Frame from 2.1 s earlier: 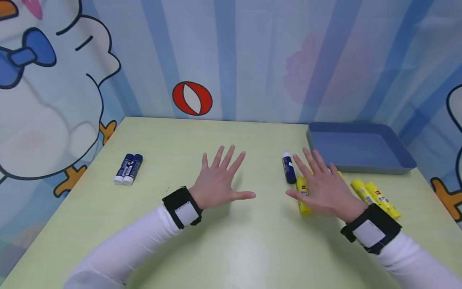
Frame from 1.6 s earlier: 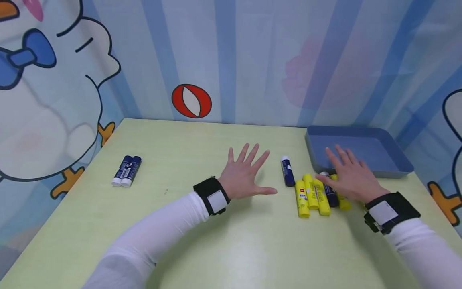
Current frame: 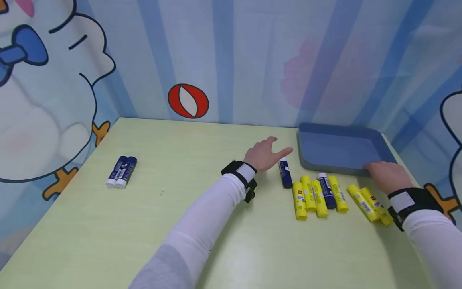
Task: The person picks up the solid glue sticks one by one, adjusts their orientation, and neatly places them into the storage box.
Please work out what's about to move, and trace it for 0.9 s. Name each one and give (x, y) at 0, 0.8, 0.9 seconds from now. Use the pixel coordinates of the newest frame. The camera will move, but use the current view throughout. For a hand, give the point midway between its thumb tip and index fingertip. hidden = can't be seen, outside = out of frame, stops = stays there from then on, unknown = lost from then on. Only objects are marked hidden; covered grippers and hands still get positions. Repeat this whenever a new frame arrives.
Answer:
blue plastic tray: (345, 149) (316, 145) (313, 144)
left hand: (279, 144) (262, 141) (261, 142)
right hand: (358, 173) (325, 166) (322, 166)

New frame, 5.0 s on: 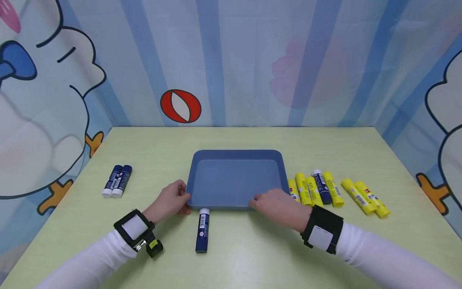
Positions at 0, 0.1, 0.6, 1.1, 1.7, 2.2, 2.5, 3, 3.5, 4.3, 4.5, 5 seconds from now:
dark blue glue stick: (203, 230) (203, 230) (203, 230) (203, 230) (203, 233) (206, 235) (208, 235) (212, 216) (208, 185) (207, 178) (205, 179) (201, 181)
left hand: (192, 191) (192, 192) (193, 190) (202, 209) (207, 227) (209, 228) (210, 228) (215, 213) (212, 180) (213, 169) (211, 170) (207, 173)
right hand: (256, 202) (256, 203) (256, 206) (258, 205) (266, 204) (256, 210) (254, 204) (263, 181) (276, 168) (280, 175) (280, 173) (279, 171)

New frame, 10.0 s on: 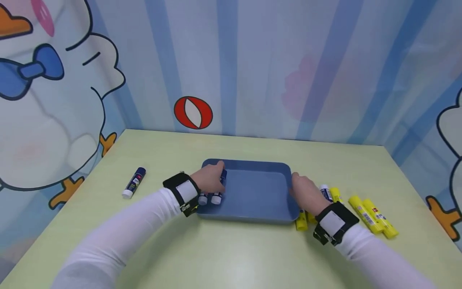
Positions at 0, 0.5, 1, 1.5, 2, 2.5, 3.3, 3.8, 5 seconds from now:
dark blue glue stick: (134, 182) (134, 182) (134, 182) (134, 182) (134, 182) (134, 182) (191, 191) (185, 188) (191, 164)
left hand: (226, 176) (223, 180) (219, 184) (221, 176) (204, 163) (188, 168) (195, 178) (194, 182) (201, 156)

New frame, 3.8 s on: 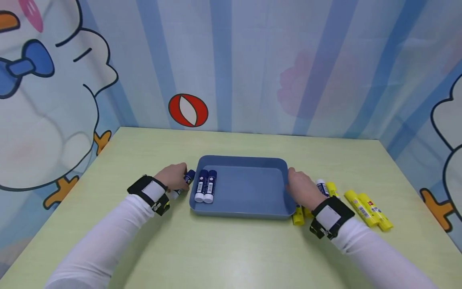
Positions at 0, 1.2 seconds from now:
dark blue glue stick: (183, 184) (188, 159)
left hand: (191, 179) (197, 152)

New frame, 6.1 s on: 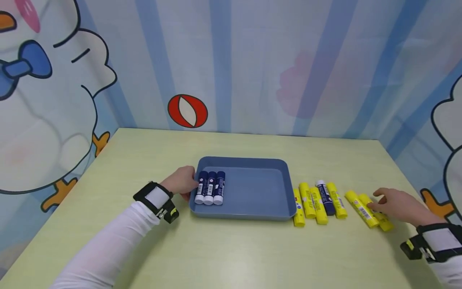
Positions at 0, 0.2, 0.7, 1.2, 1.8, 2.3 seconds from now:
yellow glue stick: (376, 212) (375, 212) (374, 213) (375, 212) (357, 192) (294, 176)
right hand: (361, 198) (360, 200) (358, 201) (358, 200) (340, 180) (285, 168)

